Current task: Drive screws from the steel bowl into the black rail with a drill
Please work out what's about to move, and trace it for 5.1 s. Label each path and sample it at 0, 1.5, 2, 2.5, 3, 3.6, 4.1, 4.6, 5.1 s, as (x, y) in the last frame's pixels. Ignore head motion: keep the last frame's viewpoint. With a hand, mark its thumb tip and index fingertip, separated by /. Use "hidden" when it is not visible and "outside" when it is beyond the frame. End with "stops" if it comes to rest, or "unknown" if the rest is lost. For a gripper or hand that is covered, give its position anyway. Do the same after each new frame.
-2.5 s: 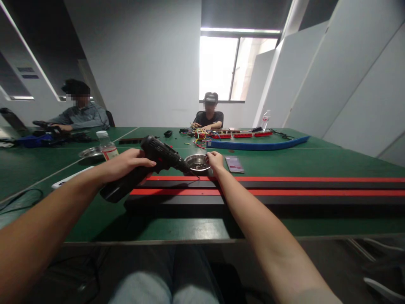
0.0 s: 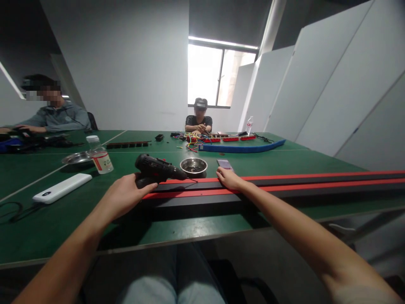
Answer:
black cordless drill: (151, 171) (156, 166) (155, 166) (163, 169) (164, 171) (164, 171) (164, 171) (161, 160) (179, 150)
long black rail with red stripe: (269, 180) (247, 181) stops
left hand: (158, 185)/(146, 186) (162, 169)/(162, 176) (162, 170)/(162, 175) (169, 177)/(166, 177) (169, 178)/(166, 178) (169, 179)/(165, 178) (169, 179)/(165, 178) (162, 173)/(160, 166) (172, 156)/(175, 149)
right hand: (217, 172)/(218, 176) (188, 173)/(187, 172) (187, 168)/(190, 171) (204, 158)/(205, 162) (205, 160)/(207, 162) (207, 160)/(207, 163) (205, 159)/(204, 162) (203, 160)/(204, 162) (202, 160)/(203, 163)

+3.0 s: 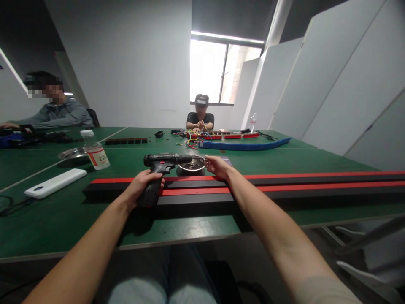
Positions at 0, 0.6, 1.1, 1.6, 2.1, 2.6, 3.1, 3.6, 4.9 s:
black cordless drill: (159, 167) (158, 167) (158, 167) (155, 155) (173, 145) (183, 139) (201, 137) (200, 136) (170, 148)
left hand: (163, 175)/(160, 175) (163, 176)/(160, 175) (163, 175)/(159, 175) (155, 170)/(153, 162) (165, 151)/(169, 144) (180, 147)/(178, 148) (194, 151)/(190, 136) (191, 150)/(185, 138) (173, 163)/(167, 161)
right hand: (204, 157)/(206, 159) (205, 157)/(206, 160) (204, 156)/(203, 159) (202, 157)/(203, 159) (201, 157)/(202, 160) (200, 157)/(202, 160) (199, 158)/(201, 161) (199, 159)/(202, 162) (245, 171)/(246, 174)

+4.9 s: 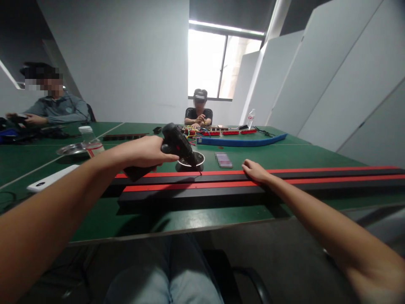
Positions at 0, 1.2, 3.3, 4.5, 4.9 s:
black cordless drill: (171, 145) (168, 162) (167, 162) (170, 163) (171, 163)
long black rail with red stripe: (248, 176) (222, 178) stops
left hand: (174, 160)/(167, 158) (176, 166)/(175, 170) (174, 166)/(174, 171) (175, 168)/(174, 171) (176, 169)/(174, 172)
right hand: (242, 167)/(243, 170) (223, 167)/(224, 168) (188, 159)/(189, 158) (214, 149)/(216, 153) (213, 149)/(216, 154)

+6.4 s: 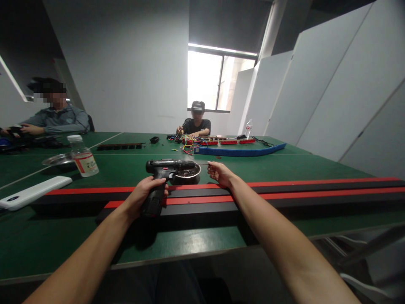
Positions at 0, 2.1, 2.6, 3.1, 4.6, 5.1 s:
black cordless drill: (161, 174) (221, 142) (224, 142) (194, 150) (142, 175) (140, 175)
left hand: (167, 181)/(165, 182) (218, 150)/(214, 142) (216, 152)/(215, 143) (187, 159)/(192, 151) (150, 185)/(144, 181) (149, 184)/(143, 182)

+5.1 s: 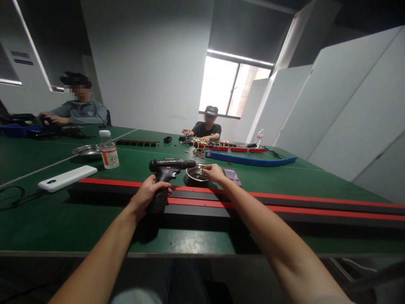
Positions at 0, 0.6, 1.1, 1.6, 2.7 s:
right hand: (202, 171)/(202, 174) (211, 169)/(209, 169) (213, 168)/(211, 170) stops

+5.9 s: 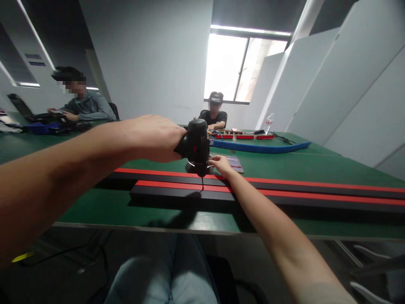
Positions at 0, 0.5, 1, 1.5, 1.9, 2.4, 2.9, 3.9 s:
black cordless drill: (194, 143) (143, 152) (151, 159) (151, 162) (152, 163) stops
left hand: (189, 157)/(184, 148) (152, 163)/(144, 165) (159, 167)/(155, 167) (159, 170)/(154, 170) stops

